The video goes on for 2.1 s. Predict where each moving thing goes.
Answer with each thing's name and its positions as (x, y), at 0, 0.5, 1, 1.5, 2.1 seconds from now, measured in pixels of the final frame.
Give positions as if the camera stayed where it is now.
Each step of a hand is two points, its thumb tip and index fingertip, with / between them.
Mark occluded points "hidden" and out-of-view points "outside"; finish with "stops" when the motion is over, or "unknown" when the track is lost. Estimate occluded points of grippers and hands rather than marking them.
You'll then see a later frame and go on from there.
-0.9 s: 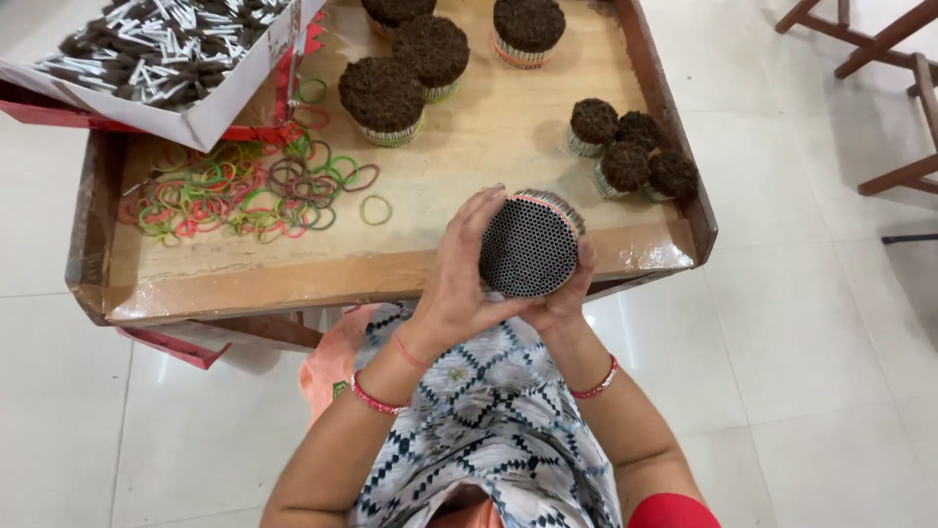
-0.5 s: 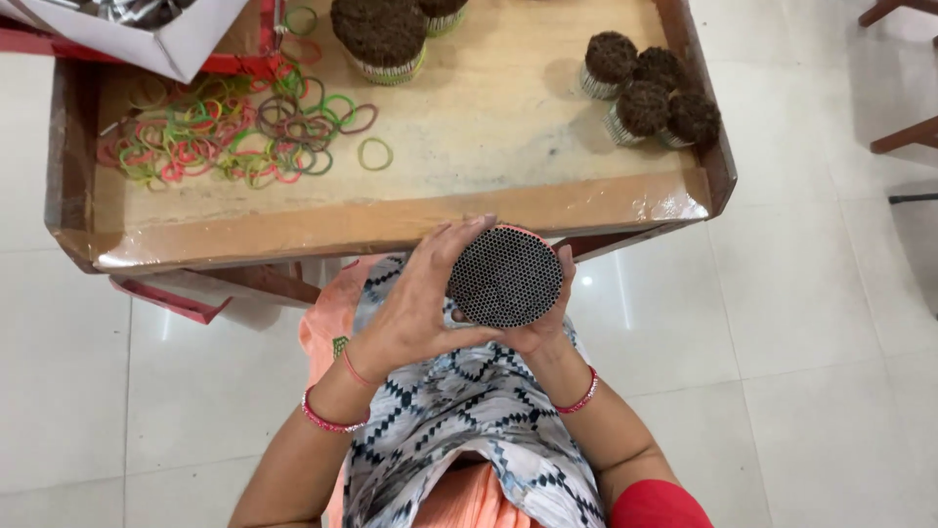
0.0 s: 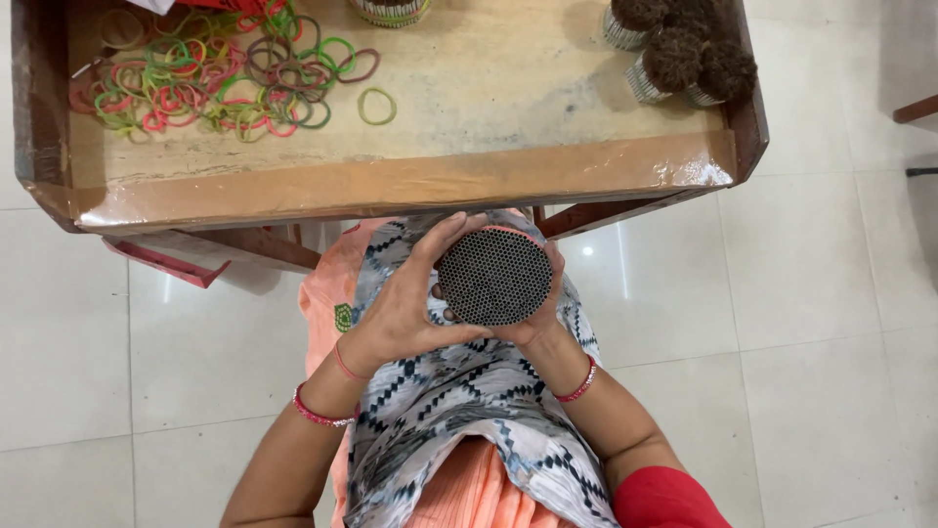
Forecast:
left hand: (487, 331)/(455, 214) (484, 330)/(465, 234) (495, 325)/(466, 230) (524, 332)/(465, 225) (514, 313)/(465, 212)
right hand: (557, 242)/(478, 219) (548, 252)/(477, 237) (546, 251)/(482, 237) (543, 299)/(507, 211) (577, 265)/(525, 202)

